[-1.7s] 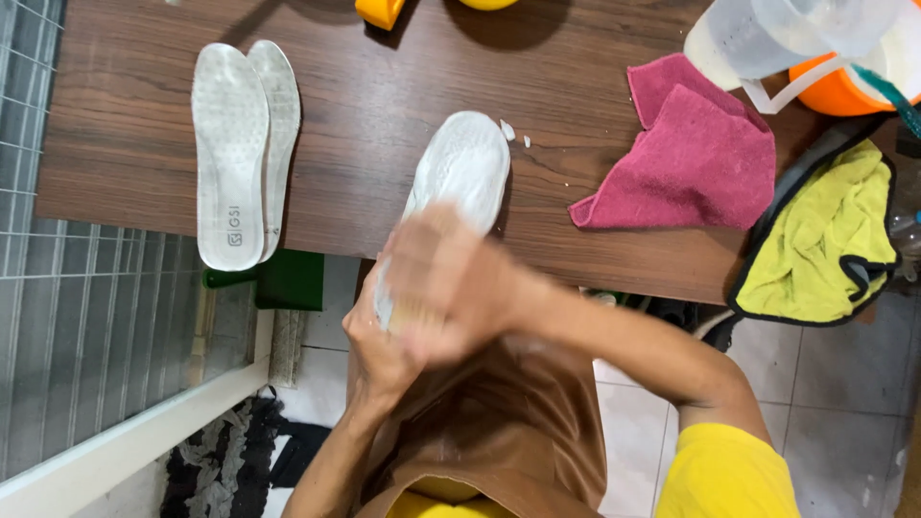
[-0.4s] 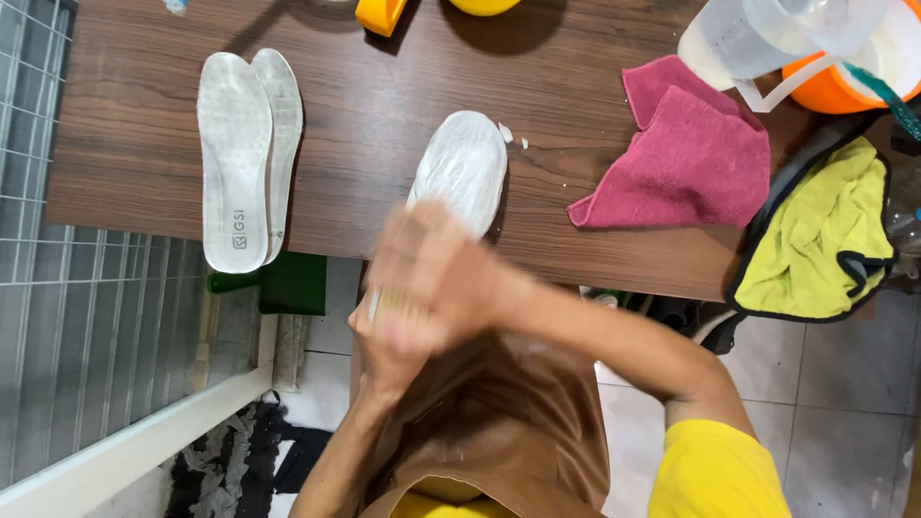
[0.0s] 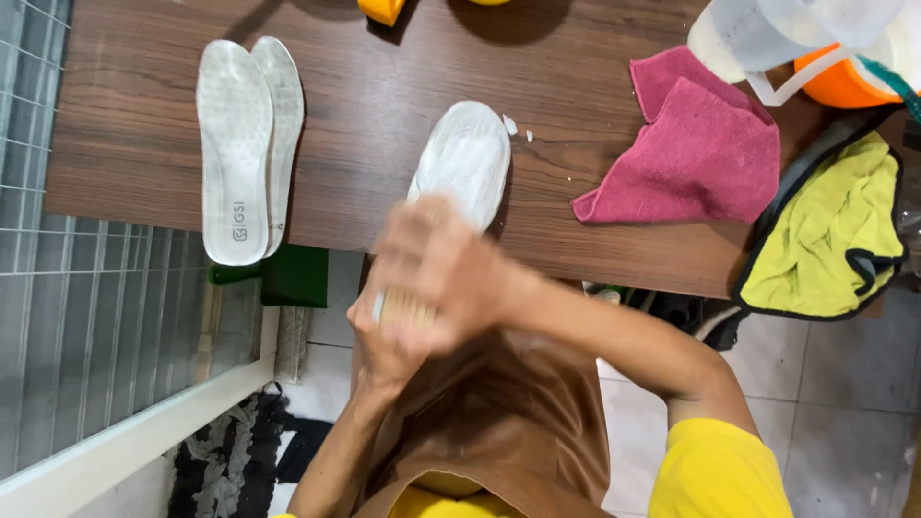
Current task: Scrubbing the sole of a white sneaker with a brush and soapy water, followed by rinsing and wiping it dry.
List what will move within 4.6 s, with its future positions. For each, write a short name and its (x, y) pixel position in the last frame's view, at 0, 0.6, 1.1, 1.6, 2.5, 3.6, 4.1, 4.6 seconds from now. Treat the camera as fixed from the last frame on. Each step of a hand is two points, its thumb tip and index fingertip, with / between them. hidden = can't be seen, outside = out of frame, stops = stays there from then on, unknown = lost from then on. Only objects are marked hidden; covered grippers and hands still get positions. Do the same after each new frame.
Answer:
white sneaker: (450, 193) (426, 221) (424, 235) (408, 247) (434, 255) (428, 258) (430, 249) (422, 252)
wooden scrub brush: (409, 292) (453, 262) (478, 186) (433, 280) (456, 193) (456, 195) (471, 189) (420, 247)
left hand: (433, 279)/(418, 265) (449, 301)/(390, 249) (442, 310)/(382, 254) (431, 330)/(370, 266) (440, 333)/(378, 284) (435, 332)/(371, 281) stops
right hand: (379, 331)/(384, 287) (434, 289)/(437, 262) (455, 200)/(464, 171) (419, 311)/(425, 288) (430, 213)/(440, 179) (439, 213)/(437, 181) (450, 208)/(456, 174) (405, 284)/(405, 245)

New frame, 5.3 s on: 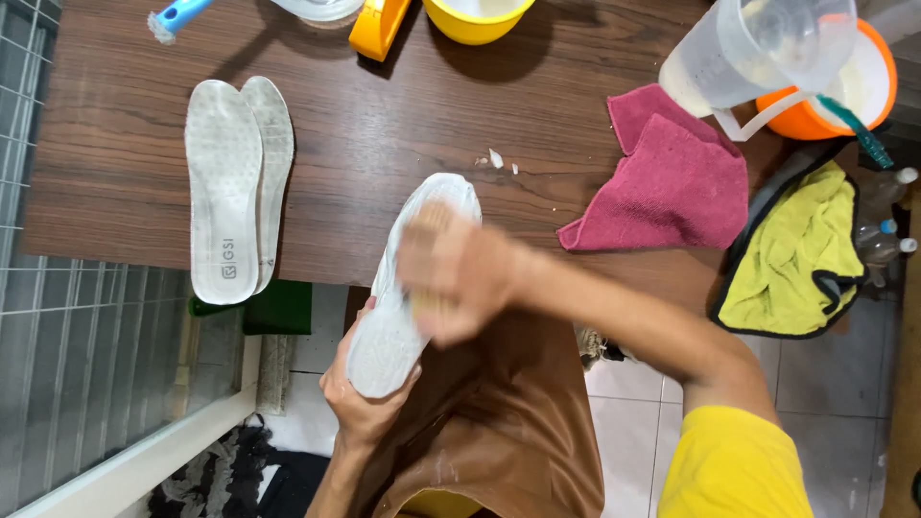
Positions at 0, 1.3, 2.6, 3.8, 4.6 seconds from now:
white sneaker: (397, 285) (415, 281) (411, 288) (402, 282) (407, 265)
wooden scrub brush: (429, 273) (446, 195) (423, 223) (439, 275) (414, 303)
right hand: (417, 324)/(411, 289) (423, 219)/(425, 180) (401, 249)/(411, 216) (421, 307)/(420, 272) (399, 362)/(402, 319)

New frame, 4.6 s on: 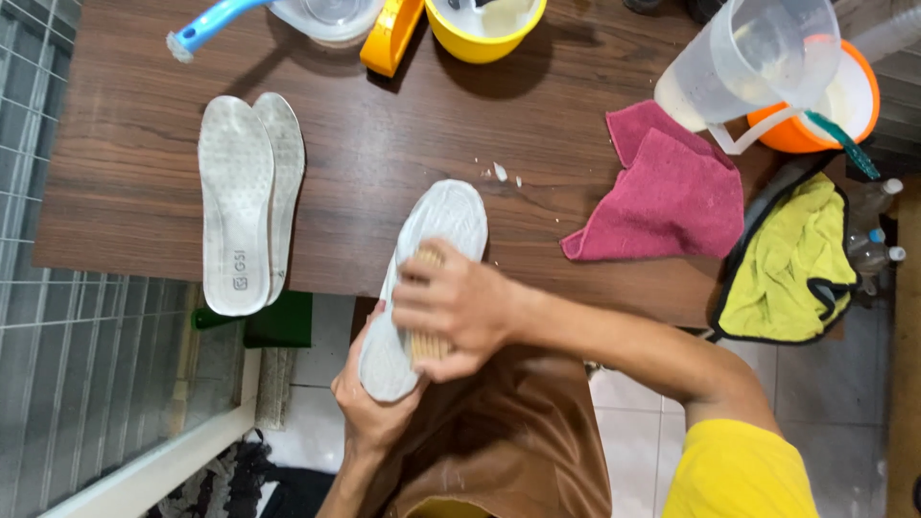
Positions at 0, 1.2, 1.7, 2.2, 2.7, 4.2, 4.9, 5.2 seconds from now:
white sneaker: (417, 273) (404, 291) (426, 290) (409, 287) (398, 283) (421, 269) (400, 276) (410, 285)
wooden scrub brush: (426, 309) (444, 308) (482, 212) (457, 266) (432, 306) (407, 292) (434, 314) (444, 263)
right hand: (413, 367)/(414, 326) (431, 361)/(423, 316) (460, 233)/(465, 203) (438, 292)/(434, 267) (426, 361)/(417, 322) (398, 349)/(389, 303) (437, 378)/(417, 329) (426, 283)/(427, 249)

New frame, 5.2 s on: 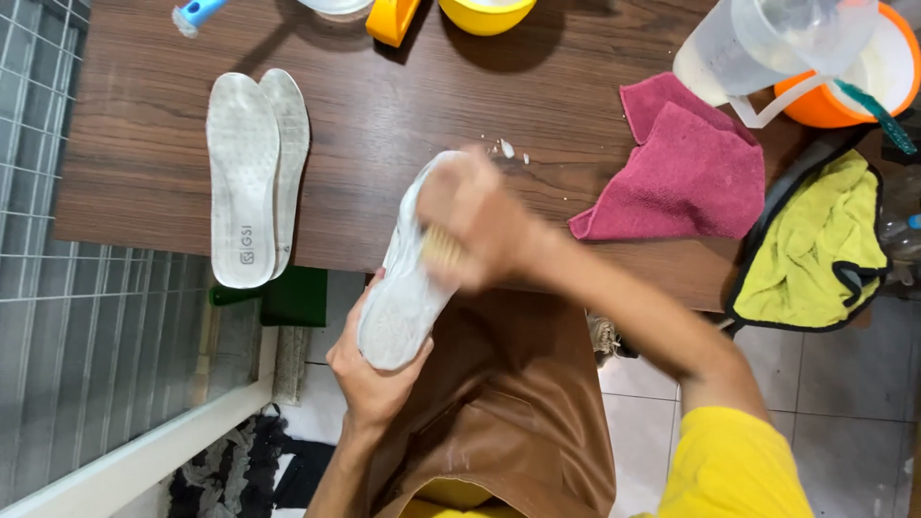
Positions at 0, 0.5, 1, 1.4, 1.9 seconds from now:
white sneaker: (412, 262) (433, 235) (410, 269) (421, 273) (337, 297)
wooden scrub brush: (445, 239) (412, 331) (437, 263) (462, 217) (538, 56)
left hand: (431, 333)/(373, 282) (433, 337)/(381, 290) (433, 338)/(371, 292) (432, 344)/(370, 292) (358, 383)/(275, 335)
right hand: (426, 258)/(428, 224) (398, 387)/(395, 335) (418, 299)/(422, 256) (449, 227)/(447, 192) (538, 62)/(564, 34)

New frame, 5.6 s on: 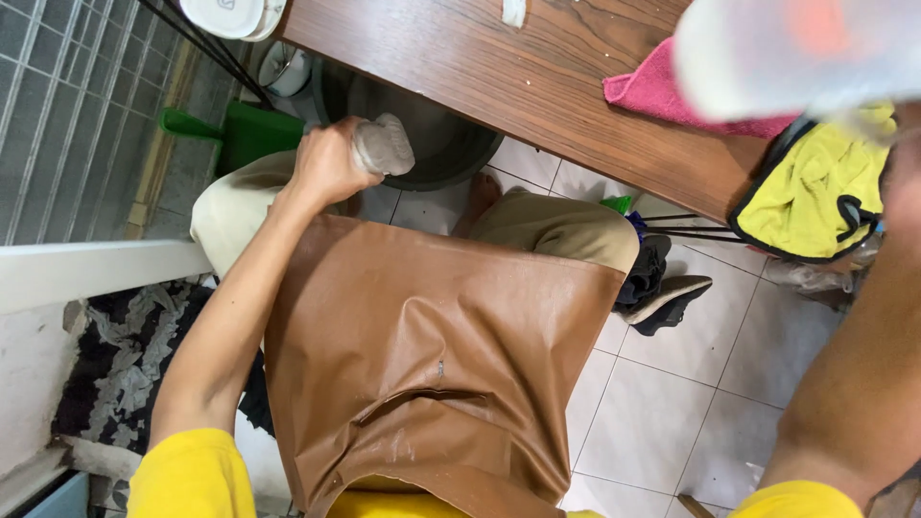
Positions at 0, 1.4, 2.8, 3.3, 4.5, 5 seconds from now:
white sneaker: (383, 145) (401, 132) (398, 135) (400, 139) (394, 122) (378, 116)
clear plastic pitcher: (799, 50) (449, 161) (460, 167) (455, 168) (469, 168) (476, 167)
left hand: (382, 168)/(367, 132) (399, 154)/(394, 119) (402, 150)/(391, 125) (407, 146)/(398, 120) (408, 122)/(384, 105) (398, 122)/(373, 99)
right hand: outside (486, 161)/(481, 184) (504, 165)/(499, 183) (499, 161)/(493, 178) (509, 158)/(502, 172) (514, 169)/(512, 194)

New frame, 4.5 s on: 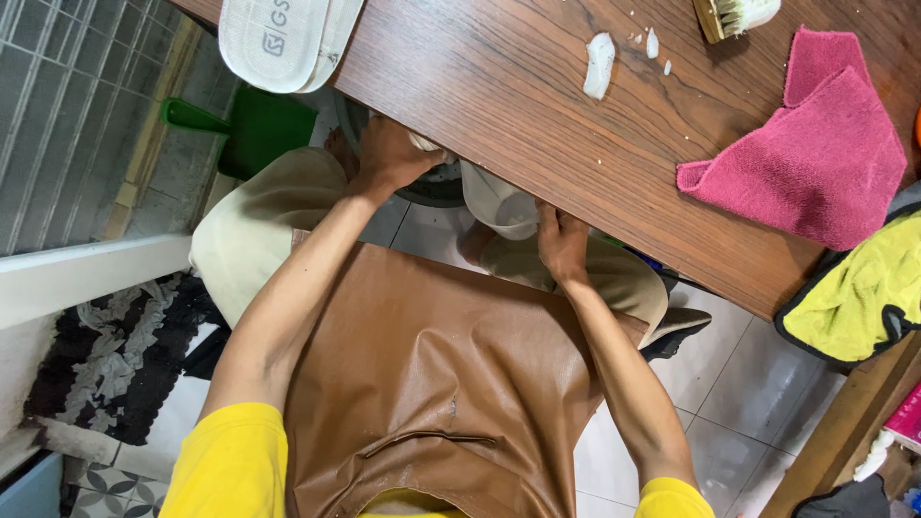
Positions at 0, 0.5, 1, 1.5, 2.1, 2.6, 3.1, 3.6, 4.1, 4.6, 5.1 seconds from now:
white sneaker: (426, 142) (412, 138) (428, 153) (424, 155) (430, 149) hidden hidden hidden (407, 224) (431, 286) (413, 388)
clear plastic pitcher: (501, 201) (509, 204) (507, 250) (510, 208) (551, 309) outside outside outside stops
pink cloth: (809, 152) (809, 152) (809, 152) (809, 152) (809, 152) (809, 152) (809, 152) (809, 152) (909, 164) (684, 141) (591, 220)
left hand: (442, 145)/(417, 122) (434, 148)/(407, 117) (426, 178)/(421, 132) (423, 181)/(425, 134) (448, 159)/(430, 129) (492, 140)/(474, 107) (473, 130)/(449, 97) (439, 160)/(402, 125) (419, 272)/(393, 192) (448, 335)/(418, 245) (447, 429)/(403, 346)
right hand: (547, 198)/(535, 210) (550, 211)/(545, 237) (556, 258)/(563, 286) (552, 221)/(547, 244) (616, 323)/(609, 322) outside outside outside outside (694, 96)/(739, 63) (616, 210)/(591, 184)

